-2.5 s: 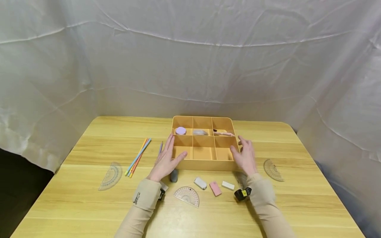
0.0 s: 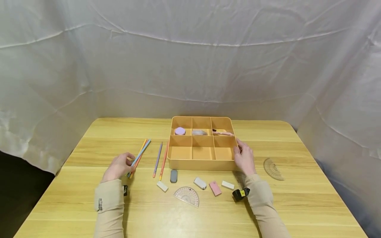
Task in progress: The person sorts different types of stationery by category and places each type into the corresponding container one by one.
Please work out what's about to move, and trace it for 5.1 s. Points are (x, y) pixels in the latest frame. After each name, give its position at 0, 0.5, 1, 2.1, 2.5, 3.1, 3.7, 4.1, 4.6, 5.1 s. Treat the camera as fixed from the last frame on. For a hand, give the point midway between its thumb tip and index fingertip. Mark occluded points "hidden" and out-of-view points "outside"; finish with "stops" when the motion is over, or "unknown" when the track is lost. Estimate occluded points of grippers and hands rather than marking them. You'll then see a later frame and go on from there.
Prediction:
light blue pencil: (139, 157) (138, 158) (139, 157) (142, 135) (147, 126) (158, 132) (165, 143) (171, 147) (174, 150) (177, 152)
left hand: (135, 164) (134, 164) (135, 163) (144, 148) (145, 141) (149, 141) (158, 147) (165, 149) (169, 152) (171, 153)

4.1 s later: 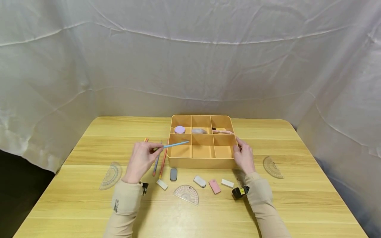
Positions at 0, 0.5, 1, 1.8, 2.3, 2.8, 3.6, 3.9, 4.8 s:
light blue pencil: (170, 146) (174, 148) (177, 150) stops
coral pencil with yellow eraser: (164, 159) (164, 159) (164, 159) (164, 159) (164, 160) (164, 160) (164, 153) (163, 147) (159, 131)
left hand: (165, 148) (169, 150) (171, 152) (163, 168) (164, 170) (163, 171) (163, 167) (163, 161) (161, 147)

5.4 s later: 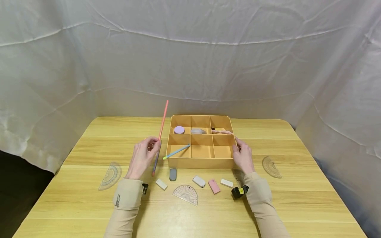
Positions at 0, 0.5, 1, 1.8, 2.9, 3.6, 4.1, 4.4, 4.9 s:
coral pencil with yellow eraser: (163, 124) (170, 129) (166, 133) (165, 145) (175, 152) stops
left hand: (161, 143) (158, 137) (156, 138) (160, 144) (164, 149) (158, 161) (158, 167) stops

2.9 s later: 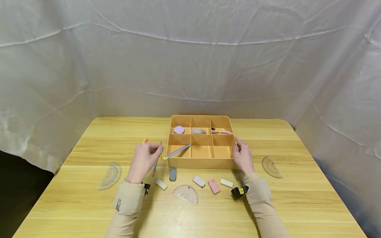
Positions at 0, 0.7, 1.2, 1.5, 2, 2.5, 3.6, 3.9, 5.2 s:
purple pencil: (156, 163) (156, 163) (156, 163) (156, 163) (158, 158) (158, 158) (158, 158) (158, 157) (152, 135)
left hand: (164, 149) (158, 161) (158, 167) (158, 166) (158, 166) (157, 166) (156, 167) (156, 165) (156, 145)

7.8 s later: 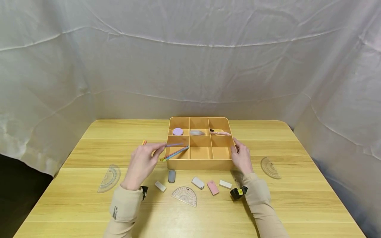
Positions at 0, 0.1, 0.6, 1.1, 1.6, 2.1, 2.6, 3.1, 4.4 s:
purple pencil: (168, 145) (170, 148) (174, 153) (176, 155) (176, 155) (176, 155) (176, 152) stops
coral pencil: (138, 159) (138, 159) (138, 159) (138, 159) (138, 159) (138, 159) (138, 159) (138, 159) (145, 153)
left hand: (167, 147) (168, 149) (173, 153) (177, 156) (177, 157) (177, 158) (174, 153) (150, 146) (150, 161)

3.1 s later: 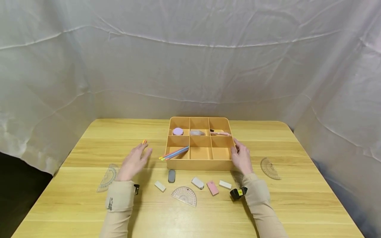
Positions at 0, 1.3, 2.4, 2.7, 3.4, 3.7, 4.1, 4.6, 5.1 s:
coral pencil: (145, 142) (145, 153) (145, 160) (145, 161) (146, 161) (146, 161) (145, 159) (144, 156) (145, 148)
left hand: (150, 146) (150, 161) (143, 161) (141, 158) (141, 158) (142, 160) (143, 160) (145, 157) (147, 151)

